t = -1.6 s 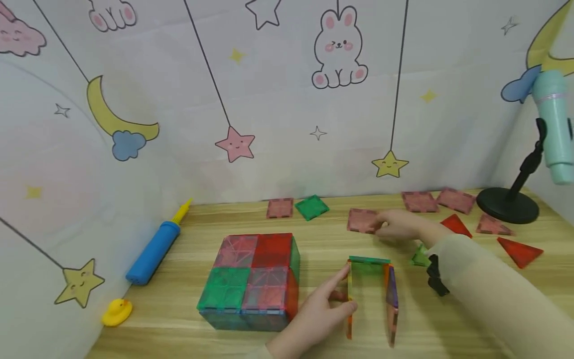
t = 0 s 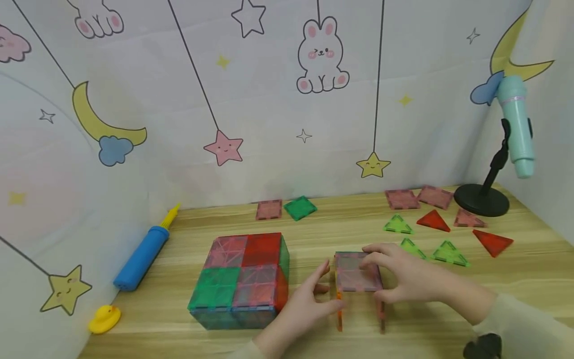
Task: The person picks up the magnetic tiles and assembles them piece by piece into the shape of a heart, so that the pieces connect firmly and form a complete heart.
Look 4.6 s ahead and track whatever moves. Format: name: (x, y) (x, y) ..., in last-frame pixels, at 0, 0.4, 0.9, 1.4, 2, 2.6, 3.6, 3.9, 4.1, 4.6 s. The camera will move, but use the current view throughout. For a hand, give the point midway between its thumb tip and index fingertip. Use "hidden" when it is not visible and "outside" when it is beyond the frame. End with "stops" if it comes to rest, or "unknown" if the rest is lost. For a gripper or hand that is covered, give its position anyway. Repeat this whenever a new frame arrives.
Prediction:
pink square magnetic tile: (358, 271) (362, 273) (379, 273) stops
green square magnetic tile: (300, 207) (300, 207) (300, 207) (302, 206) (328, 247) (322, 244) (382, 302) (389, 309) (390, 312) (390, 314)
orange, green and purple trapezoid tile assembly: (360, 291) (365, 294) (382, 295) stops
left hand: (329, 275) (311, 266) (312, 230) (309, 219) (319, 243) (316, 234) (371, 287) (369, 293) stops
right hand: (360, 279) (365, 280) (382, 281) (387, 278) (386, 277) (386, 278) (394, 285) (399, 295) (399, 299) (396, 291)

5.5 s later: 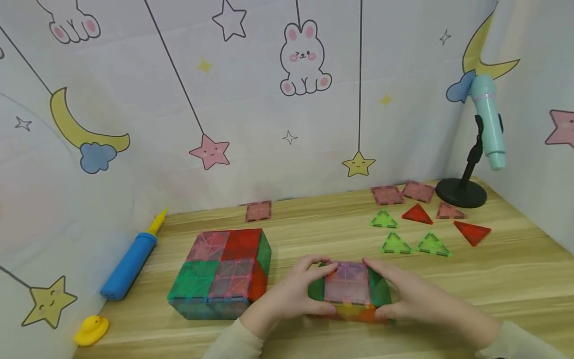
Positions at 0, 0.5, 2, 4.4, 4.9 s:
green square magnetic tile: (380, 291) (381, 294) (368, 305) (262, 274) (262, 274)
orange, green and purple trapezoid tile assembly: (350, 299) (347, 302) (340, 285) (259, 250) (259, 250)
light green triangle magnetic tile: (396, 244) (396, 244) (396, 244) (351, 271) (347, 273)
light green triangle magnetic tile: (384, 220) (384, 220) (384, 220) (380, 218) (357, 260)
left hand: (332, 283) (328, 282) (312, 260) (338, 284) (339, 283)
right hand: (361, 282) (355, 285) (355, 268) (365, 239) (355, 260)

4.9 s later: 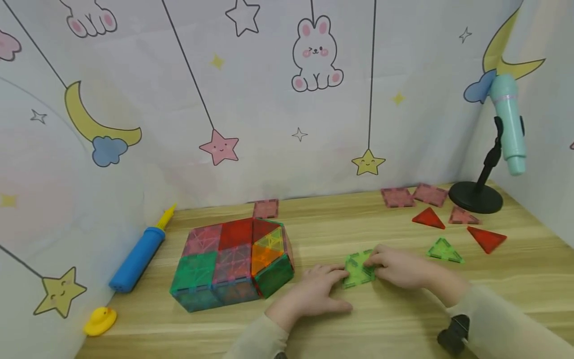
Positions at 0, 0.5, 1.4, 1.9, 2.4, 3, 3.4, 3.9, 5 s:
light green triangle magnetic tile: (354, 275) (351, 275) (331, 278) (325, 281) (324, 279) (324, 279) (324, 279) (326, 275) (300, 291)
light green triangle magnetic tile: (365, 262) (365, 265) (343, 271) (339, 273) (340, 271) (340, 271) (340, 271) (340, 273) (313, 272)
light green triangle magnetic tile: (443, 251) (408, 263) (358, 281) (357, 282) (358, 281) (358, 281) (358, 281) (356, 287) (328, 265)
pink square magnetic tile: (265, 208) (265, 208) (265, 208) (265, 208) (265, 208) (277, 209) (338, 226) (356, 225) (356, 225)
left hand: (346, 286) (340, 283) (330, 270) (308, 264) (296, 214) (294, 213) (324, 231) (334, 271) (313, 260)

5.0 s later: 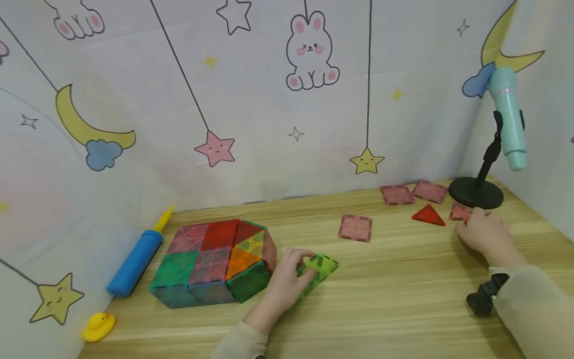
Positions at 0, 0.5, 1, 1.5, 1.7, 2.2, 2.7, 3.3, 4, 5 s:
light green triangle magnetic tile: (299, 292) (300, 292) (300, 290) (305, 304) (307, 309) (318, 311) (318, 312) (320, 311) (319, 312) (320, 307)
light green triangle magnetic tile: (311, 273) (311, 274) (311, 270) (314, 272) (315, 277) (321, 285) (319, 284) (321, 284) stops
pink square magnetic tile: (355, 227) (355, 227) (355, 227) (355, 227) (355, 227) (355, 227) (355, 227) (355, 227) (351, 229) (337, 236)
red triangle magnetic tile: (428, 215) (425, 216) (397, 236) (384, 252) (376, 255) (358, 263) stops
red triangle magnetic tile: hidden hidden hidden (420, 283) (403, 295) (372, 308) (365, 313) (362, 310) stops
pink triangle magnetic tile: (460, 212) (443, 219) (414, 236) (405, 263) (393, 271) (368, 283) (363, 286) (362, 285) (360, 280) (360, 280)
left hand: (311, 261) (310, 261) (311, 262) (315, 262) (318, 264) (325, 265) (321, 264) (323, 264) (322, 264) (319, 258)
right hand: (460, 220) (434, 223) (398, 233) (382, 241) (369, 248) (346, 255) (340, 256) (340, 254) (349, 239) (340, 233)

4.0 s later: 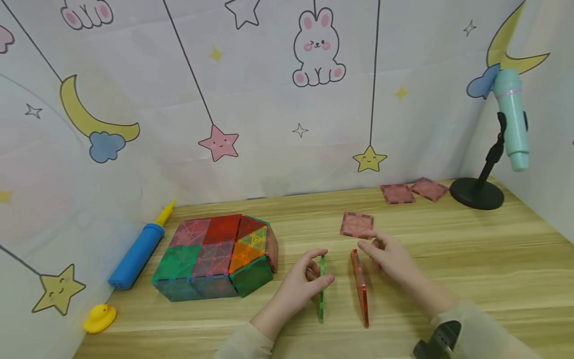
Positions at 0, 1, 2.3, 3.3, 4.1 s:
pink square magnetic tile: (357, 224) (341, 233) (342, 249) stops
pink square magnetic tile: (397, 193) (397, 193) (397, 193) (396, 194) (379, 224)
right hand: (351, 236) (342, 230) (344, 245) (380, 210) (374, 231)

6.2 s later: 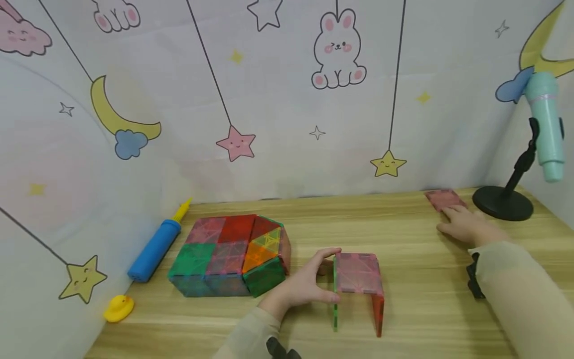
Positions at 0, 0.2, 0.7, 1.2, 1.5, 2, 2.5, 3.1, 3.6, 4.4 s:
light green triangle magnetic tile: (335, 315) (336, 315) (338, 315) (338, 317) (338, 316) (339, 316) (342, 318) (381, 313) (379, 317) (385, 327)
light green triangle magnetic tile: (335, 282) (336, 282) (336, 282) (336, 283) (335, 283) (336, 283) (337, 285) (362, 304) stops
light green triangle magnetic tile: (335, 263) (336, 264) (335, 264) (334, 264) (333, 264) (334, 265) (334, 266) (345, 302) (345, 313) (333, 318)
pink square magnetic tile: hidden hidden hidden hidden hidden hidden hidden (329, 272) (328, 283) (320, 299)
pink square magnetic tile: (359, 272) (359, 272) (359, 272) (359, 272) (359, 272) (357, 270) (358, 271) (360, 276) (361, 284) (359, 281)
pink square magnetic tile: (445, 200) (426, 214) (412, 238) (407, 253) (398, 258) (371, 313) (369, 317) (398, 295) (399, 297) (405, 315)
left hand: (335, 267) (335, 267) (335, 268) (335, 268) (334, 268) (334, 266) (333, 268) (338, 272) (339, 280) (333, 282)
right hand: (428, 217) (418, 230) (410, 243) (404, 251) (398, 256) (371, 304) (367, 305) (371, 281) (370, 289) (371, 289)

